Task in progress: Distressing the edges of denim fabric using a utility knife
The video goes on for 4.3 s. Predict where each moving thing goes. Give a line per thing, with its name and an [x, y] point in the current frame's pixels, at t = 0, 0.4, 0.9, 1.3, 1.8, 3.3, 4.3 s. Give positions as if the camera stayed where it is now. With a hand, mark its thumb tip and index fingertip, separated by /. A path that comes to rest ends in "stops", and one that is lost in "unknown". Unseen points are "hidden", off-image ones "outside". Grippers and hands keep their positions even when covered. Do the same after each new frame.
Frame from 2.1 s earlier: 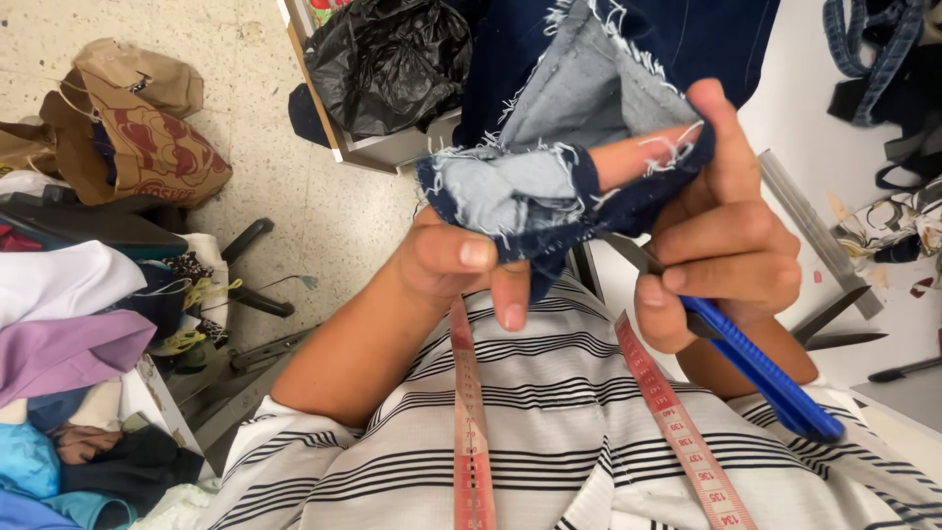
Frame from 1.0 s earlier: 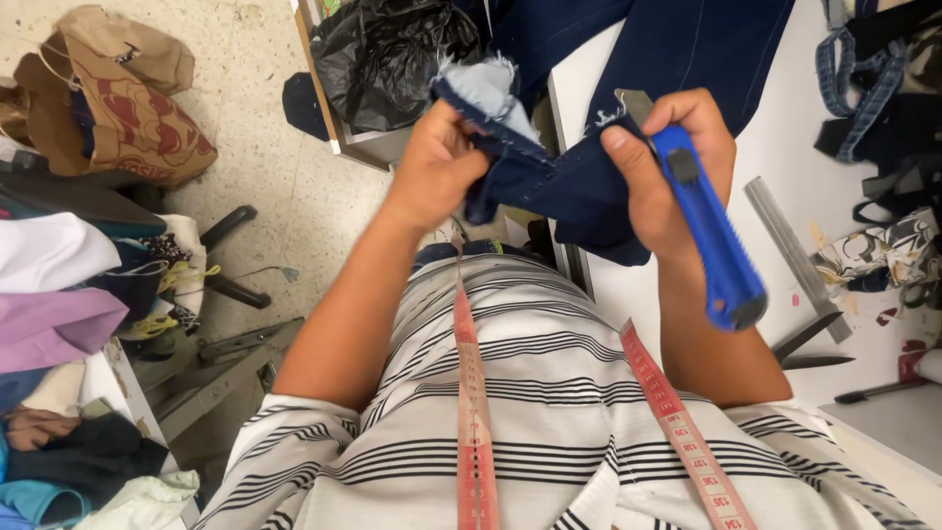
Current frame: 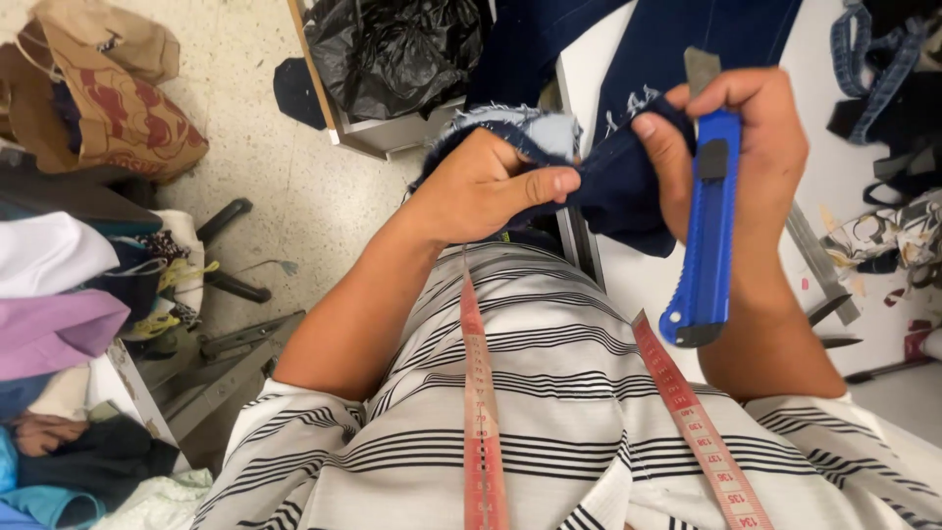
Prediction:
blue utility knife: [709, 213] [730, 211] [751, 314] [705, 355] [752, 306] [836, 380] [650, 268]
dark blue denim jeans: [640, 103] [652, 107] [690, 156] [686, 217] [695, 166] [728, 130] [610, 113]
left hand: [577, 178]/[550, 200] [591, 128]/[577, 176] [627, 186]/[620, 128] [631, 245]/[607, 299] [633, 244]/[629, 279] [620, 303]/[643, 348] [567, 145]/[576, 191]
right hand: [642, 110]/[700, 105] [665, 106]/[715, 104] [681, 207]/[721, 205] [655, 264]/[690, 265] [703, 208]/[753, 210] [783, 328]/[791, 308] [566, 200]/[600, 188]

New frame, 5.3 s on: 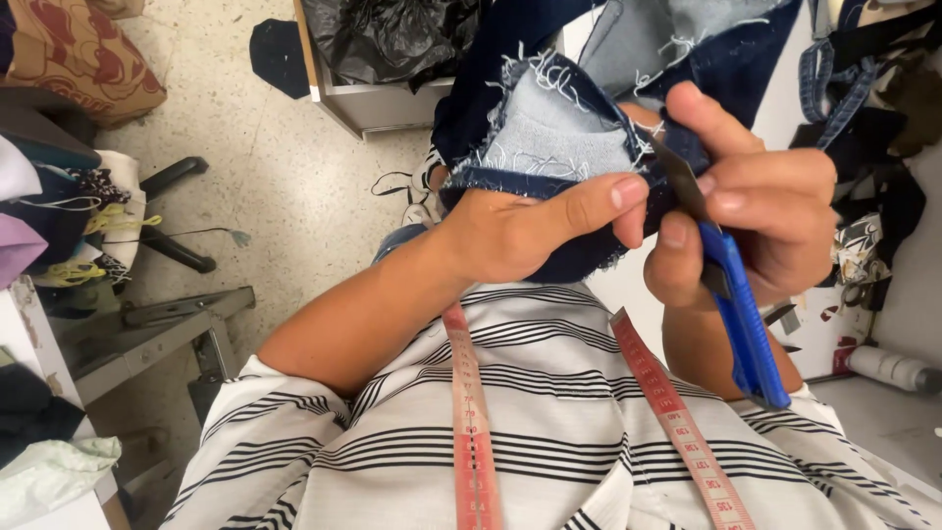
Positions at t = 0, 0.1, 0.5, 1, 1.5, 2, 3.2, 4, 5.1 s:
blue utility knife: [727, 280] [720, 279] [762, 289] [804, 307] [759, 286] [664, 218] [748, 179] [837, 202] [392, 201]
dark blue denim jeans: [626, 88] [628, 80] [656, 86] [661, 78] [660, 77] [642, 33] outside outside [524, 75]
dark denim hem strip: hidden hidden hidden hidden hidden hidden hidden [592, 58] [277, 191]
left hand: [638, 181]/[628, 244] [634, 177]/[618, 239] [605, 202]/[596, 255] [587, 233]/[600, 289] [571, 245]/[584, 290] [574, 121]/[599, 171] [660, 17]/[633, 105] [597, 83]/[580, 166] [292, 205]/[323, 226]
right hand: [683, 216]/[722, 194] [674, 210]/[698, 198] [722, 243]/[744, 230] [755, 263]/[771, 249] [717, 248]/[710, 231] [636, 136]/[699, 133] [713, 101]/[722, 75] [826, 152]/[819, 120] [352, 206]/[321, 160]

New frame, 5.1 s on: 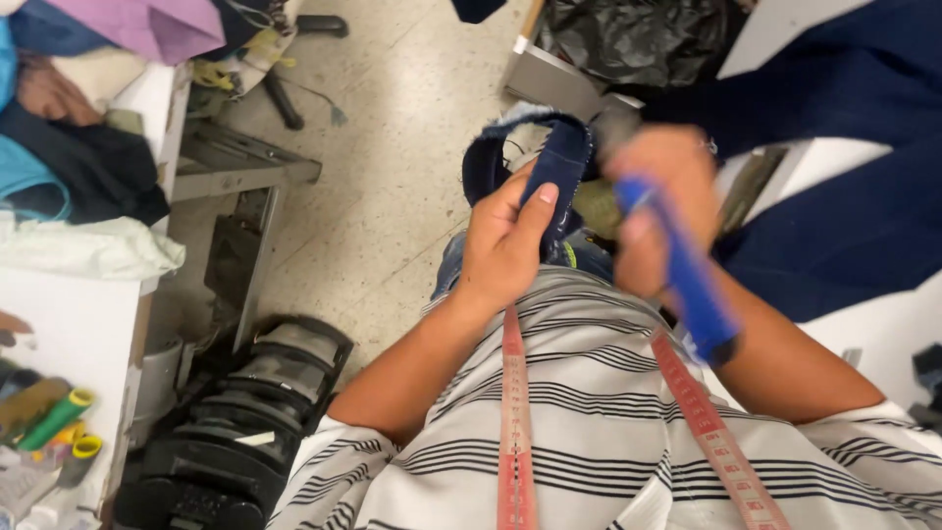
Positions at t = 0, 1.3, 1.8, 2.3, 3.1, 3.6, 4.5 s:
blue utility knife: [671, 250] [566, 297] [513, 416] [478, 103] [423, 416] [436, 381] [461, 401]
dark denim hem strip: [545, 165] [472, 352] [387, 463] [380, 511] outside [384, 479] [395, 525]
left hand: [551, 186]/[559, 217] [479, 389]/[473, 375] [423, 469]/[448, 481] [386, 528]/[394, 482] outside outside outside/[437, 528]
right hand: [634, 233]/[617, 169] [496, 316]/[494, 280] [427, 433]/[432, 408] [435, 101]/[438, 94] [403, 446]/[383, 415] [369, 386]/[391, 355] [420, 415]/[404, 395]

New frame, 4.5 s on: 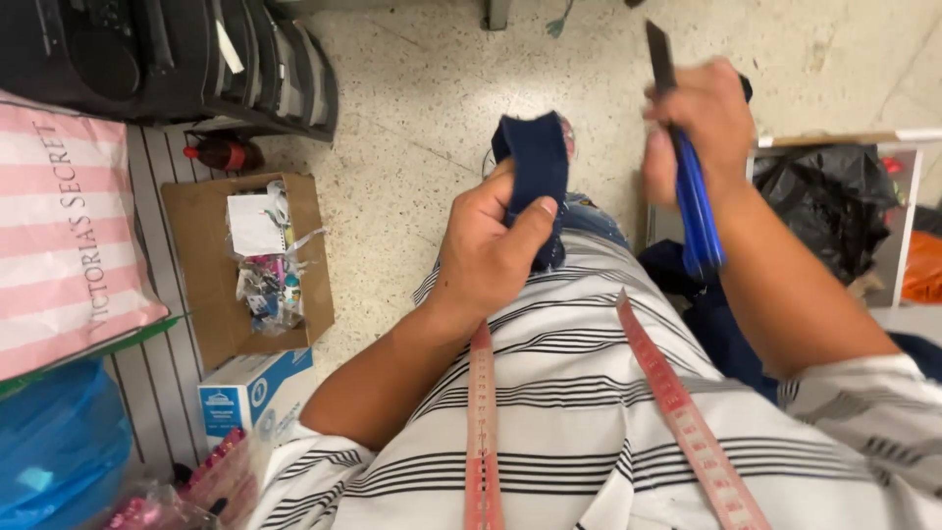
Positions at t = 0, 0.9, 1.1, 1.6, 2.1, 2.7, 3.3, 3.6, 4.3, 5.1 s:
blue utility knife: [689, 177] [718, 205] [721, 186] [731, 199] [817, 198] [909, 196] [790, 221] [933, 271] [852, 244] [859, 255]
dark denim hem strip: [536, 169] [546, 115] [548, 113] [533, 123] [553, 123] [594, 114] [663, 127] [635, 103] [708, 127] [706, 130]
left hand: [550, 204]/[552, 223] [579, 169]/[594, 127] [585, 171]/[598, 120] [564, 171]/[575, 108] [572, 171]/[591, 141] [577, 145]/[587, 143] [670, 164]/[658, 149] [652, 123]/[626, 149] [722, 172]/[689, 180] [713, 184]/[691, 183]
right hand: [642, 143]/[639, 120] [606, 168]/[649, 137] [600, 164]/[652, 131] [628, 155]/[684, 120] [850, 145]/[823, 150] [814, 144]/[840, 146] [679, 172]/[732, 159] [783, 233]/[846, 213] [732, 183]/[778, 166] [729, 196]/[792, 178]

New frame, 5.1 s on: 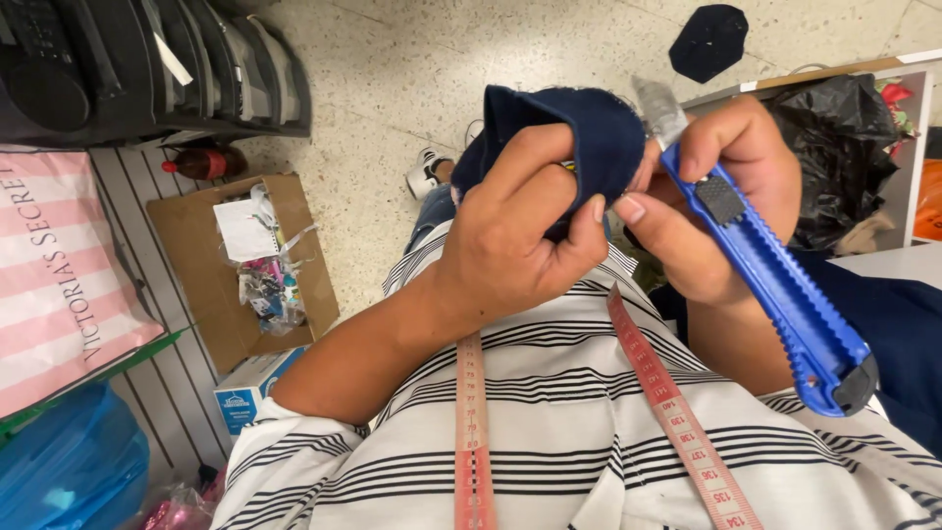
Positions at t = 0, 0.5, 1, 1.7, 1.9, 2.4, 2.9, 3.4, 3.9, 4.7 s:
blue utility knife: [760, 258] [723, 259] [759, 247] [834, 186] [788, 257] [737, 246] [739, 245] [751, 246] [704, 281] [705, 168]
dark denim hem strip: [586, 132] [567, 132] [575, 137] [551, 142] [567, 144] [581, 147] [579, 139] [577, 138] [557, 130] [551, 147]
left hand: [588, 196]/[575, 194] [574, 194]/[558, 202] [569, 188]/[544, 198] [552, 178]/[536, 193] [560, 185]/[538, 196] [576, 194]/[560, 196] [578, 192]/[563, 196] [571, 187]/[554, 196] [550, 182]/[552, 191] [542, 181]/[560, 167]
right hand: [626, 199]/[690, 174] [608, 202]/[654, 190] [625, 199]/[686, 171] [703, 154]/[745, 135] [660, 184]/[724, 162] [620, 188]/[660, 169] [623, 185]/[661, 163] [628, 191]/[689, 165] [651, 246]/[630, 174] [653, 152]/[654, 94]

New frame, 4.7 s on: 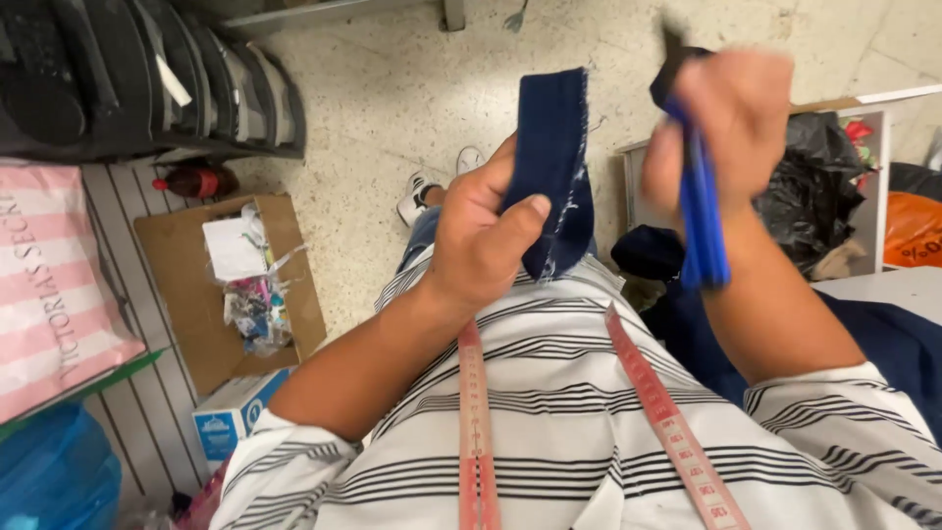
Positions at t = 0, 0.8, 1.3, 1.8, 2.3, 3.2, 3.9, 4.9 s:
blue utility knife: [695, 184] [648, 188] [639, 153] [612, 261] [615, 261] [611, 190] [616, 190] [769, 185]
dark denim hem strip: [553, 162] [536, 186] [501, 175] [509, 180] [515, 164] [502, 171] [540, 158] [576, 197]
left hand: [545, 193]/[561, 181] [539, 216]/[562, 150] [524, 222]/[528, 206] [530, 223]/[486, 246] [542, 230]/[530, 229] [521, 223]/[504, 245] [538, 205]/[499, 229] [587, 209]/[555, 145]
right hand: [647, 169]/[646, 116] [585, 142]/[601, 115] [610, 130]/[593, 98] [590, 194]/[578, 190] [592, 195]/[579, 185] [597, 211]/[618, 155] [625, 155]/[617, 129] [649, 204]/[697, 160]

